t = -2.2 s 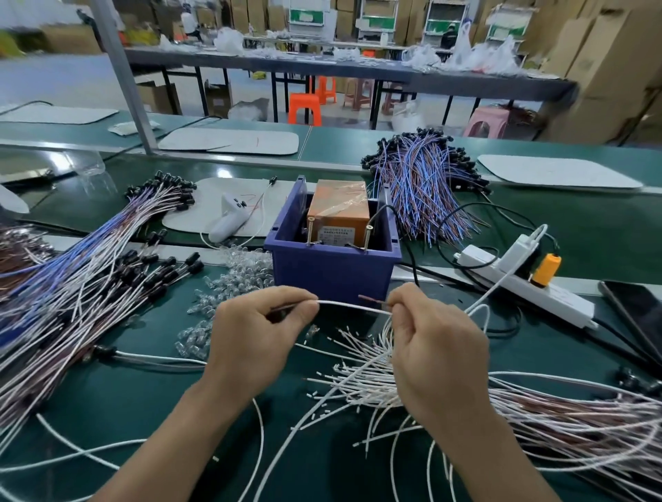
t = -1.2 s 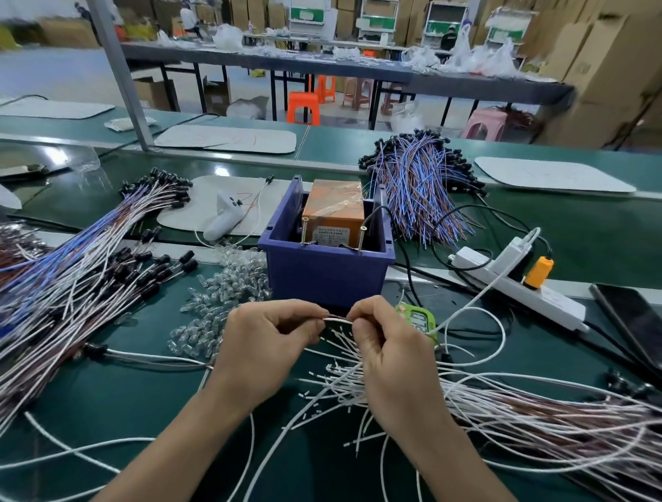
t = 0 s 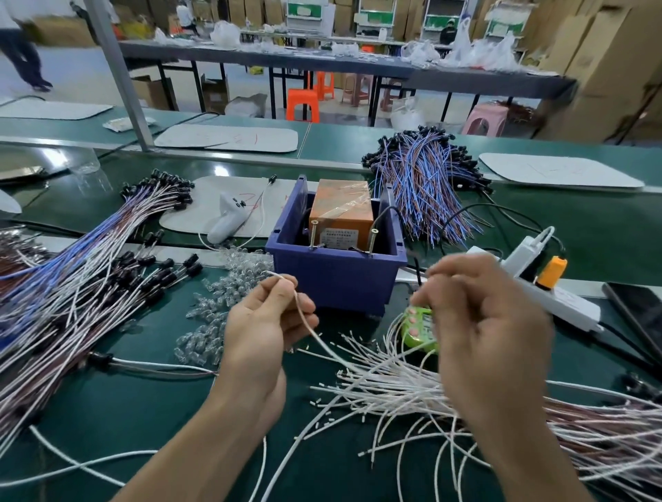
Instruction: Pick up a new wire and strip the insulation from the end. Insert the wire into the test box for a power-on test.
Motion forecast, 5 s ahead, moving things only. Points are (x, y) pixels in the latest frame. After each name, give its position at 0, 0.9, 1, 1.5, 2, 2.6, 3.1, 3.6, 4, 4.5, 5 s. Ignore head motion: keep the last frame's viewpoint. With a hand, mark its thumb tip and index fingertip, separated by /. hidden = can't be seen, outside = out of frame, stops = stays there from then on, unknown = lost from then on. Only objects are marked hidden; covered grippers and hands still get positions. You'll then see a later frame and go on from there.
white and brown wire with black socket: (336, 354) (336, 369) (335, 363) (335, 357) (340, 353) (338, 347) (339, 348) (338, 347) (357, 362) (445, 352) (538, 362)
left hand: (283, 283)/(293, 284) (278, 271)/(282, 278) (278, 267)/(284, 270) (279, 262)/(288, 269) (280, 258)/(287, 266) (276, 256)/(285, 265) (279, 257)/(286, 264) (275, 256)/(283, 263) (312, 266)/(316, 272) (336, 259)/(340, 269) (589, 385)/(597, 379)
right hand: (432, 275)/(425, 280) (394, 269)/(402, 276) (395, 271)/(402, 278) (391, 254)/(396, 261) (394, 248)/(402, 260) (386, 245)/(393, 257) (388, 243)/(396, 257) (388, 245)/(395, 256) (413, 271)/(431, 285) (498, 395)/(512, 408) (569, 367)/(566, 338)

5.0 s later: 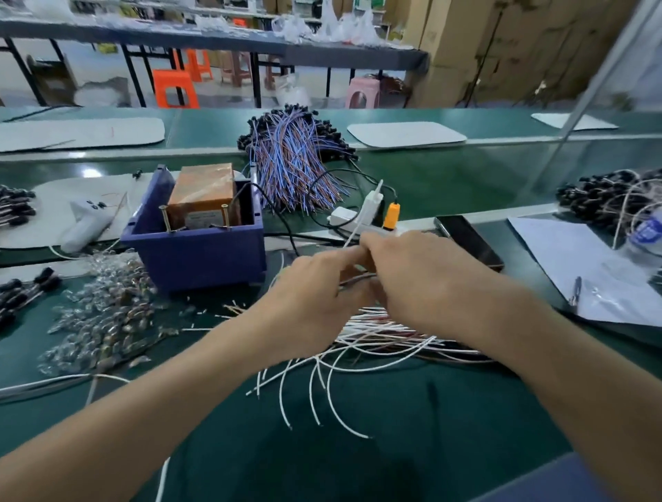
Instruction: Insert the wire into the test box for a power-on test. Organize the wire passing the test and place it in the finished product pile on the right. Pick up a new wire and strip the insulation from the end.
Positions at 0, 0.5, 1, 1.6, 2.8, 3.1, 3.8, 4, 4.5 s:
white and brown wire with black socket: (357, 278) (418, 292) (428, 292) hidden hidden hidden hidden hidden hidden
bundle of white and brown wires: (378, 333) (378, 333) (396, 333) (386, 333) hidden hidden hidden hidden hidden
bundle of blue, white and brown wires: (10, 205) (10, 205) (10, 205) (10, 205) outside outside outside outside outside
left hand: (380, 283)/(388, 278) (380, 308)/(361, 322) (400, 372)/(394, 279) (373, 338)/(374, 306) outside outside outside outside outside
right hand: (378, 276)/(370, 256) (476, 276)/(450, 282) (485, 324)/(447, 273) (434, 342)/(408, 293) unknown

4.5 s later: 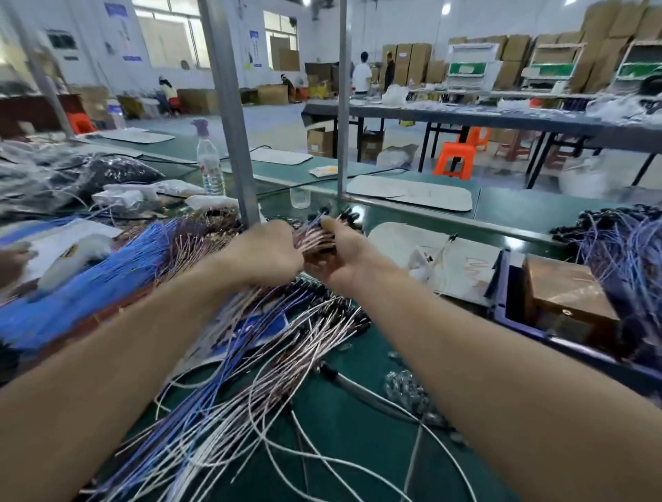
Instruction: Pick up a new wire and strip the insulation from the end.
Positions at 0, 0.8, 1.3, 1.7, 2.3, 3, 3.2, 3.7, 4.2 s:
bundle of blue, white and brown wires: (238, 316) (196, 377) (194, 373) (199, 369) (324, 355) stops
white and brown wire with black socket: hidden hidden hidden (326, 282) (487, 358) (600, 421) (631, 438) (602, 448) (622, 451)
left hand: (293, 259)/(293, 262) (290, 333)/(271, 307) (300, 334)/(303, 298) (303, 314)/(300, 295) (417, 331)/(431, 307) (549, 406)/(552, 401) (515, 409)/(519, 407) (579, 441)/(579, 419) (493, 370)/(500, 358)
right hand: (316, 219)/(299, 235) (308, 295)/(319, 309) (335, 289)/(342, 292) (379, 237)/(375, 238) (573, 367)/(572, 367) (631, 437)/(631, 447) outside (634, 436)/(620, 458) (661, 447)/(656, 472)

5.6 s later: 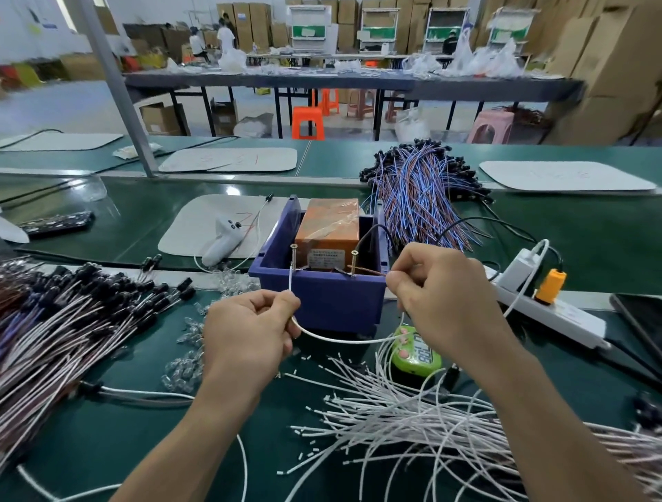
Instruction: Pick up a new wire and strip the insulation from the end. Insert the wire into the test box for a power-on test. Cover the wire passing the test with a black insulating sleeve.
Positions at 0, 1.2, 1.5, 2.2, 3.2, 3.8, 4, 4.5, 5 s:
white and brown wire with black socket: (357, 342) (361, 351) (280, 422) (284, 389) (401, 425) (362, 393) (364, 388) (371, 387) (374, 384)
left hand: (294, 295)/(302, 320) (299, 287)/(312, 295) (281, 282)/(291, 288) (297, 283)/(336, 285) (376, 386)/(365, 391) (338, 365)/(322, 394) (339, 355)/(332, 401) (343, 358)/(334, 403) (338, 348)/(304, 394)
right hand: (391, 272)/(396, 288) (387, 303)/(391, 320) (299, 320)/(306, 346) (269, 332)/(277, 351) (379, 353)/(379, 359) (319, 392)/(334, 374) (320, 397)/(336, 387) (326, 386)/(345, 385) (336, 382)/(353, 377)

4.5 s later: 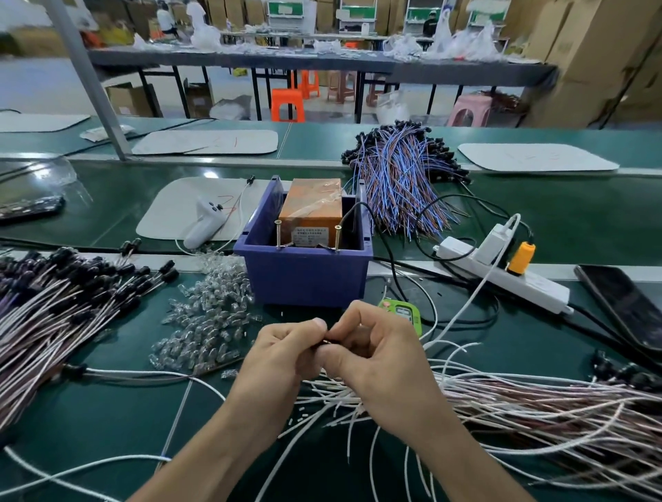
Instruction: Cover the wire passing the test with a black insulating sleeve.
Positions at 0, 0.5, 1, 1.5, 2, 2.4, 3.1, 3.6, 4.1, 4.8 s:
white and brown wire with black socket: (357, 352) (359, 350) (357, 353) (351, 358) (350, 347) (349, 363) (356, 356) (360, 346) (366, 338) (368, 346)
small clear bulb: hidden hidden hidden hidden hidden hidden hidden (317, 332) (330, 337) (337, 340)
left hand: (330, 327)/(322, 370) (325, 318)/(293, 362) (323, 338)/(301, 362) (319, 327)/(320, 370) (310, 301)/(292, 349) (328, 348)/(334, 303) (231, 313)/(232, 309) (316, 335)/(321, 323) (321, 341)/(328, 328) (335, 331)/(334, 324)
right hand: (314, 353)/(332, 350) (323, 350)/(339, 343) (325, 349)/(337, 347) (325, 358)/(325, 379) (321, 346)/(334, 370) (320, 365)/(318, 372) (325, 351)/(330, 368) (331, 348)/(324, 353) (336, 350)/(323, 332) (348, 369)/(323, 334)

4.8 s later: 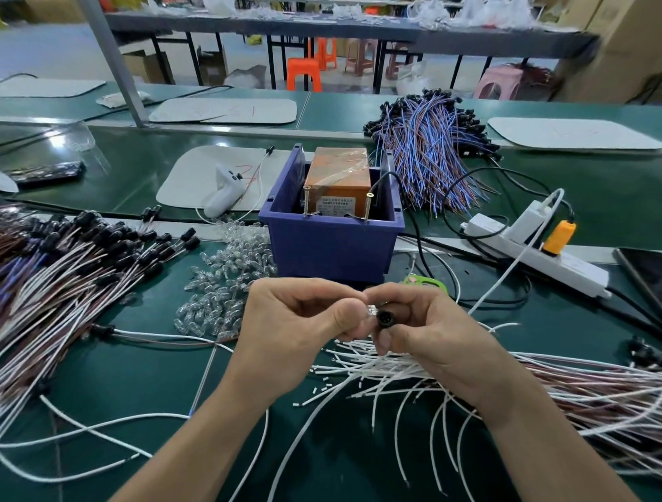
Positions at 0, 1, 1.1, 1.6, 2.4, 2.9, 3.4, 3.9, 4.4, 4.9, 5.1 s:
white and brown wire with black socket: (398, 319) (399, 320) (399, 321) (397, 322) (398, 312) (417, 305) (411, 310) stops
small clear bulb: (371, 311) (366, 320) (366, 321) (363, 321) (369, 307) (377, 302) (390, 319) (378, 310) (366, 307) stops
left hand: (369, 301)/(368, 294) (363, 325)/(369, 312) (363, 325)/(368, 312) (360, 326)/(367, 314) (372, 307)/(366, 289) (380, 305)/(371, 277) (395, 330)/(387, 303) (379, 303)/(373, 296) (366, 299)/(363, 295) (358, 308)/(365, 305) (362, 309)/(367, 305)
right hand: (376, 342)/(352, 304) (363, 335)/(373, 319) (365, 334)/(372, 319) (364, 332)/(369, 322) (369, 322)/(377, 308) (397, 322)/(405, 300) (385, 330)/(401, 307) (376, 325)/(391, 306) (370, 314)/(377, 301) stops

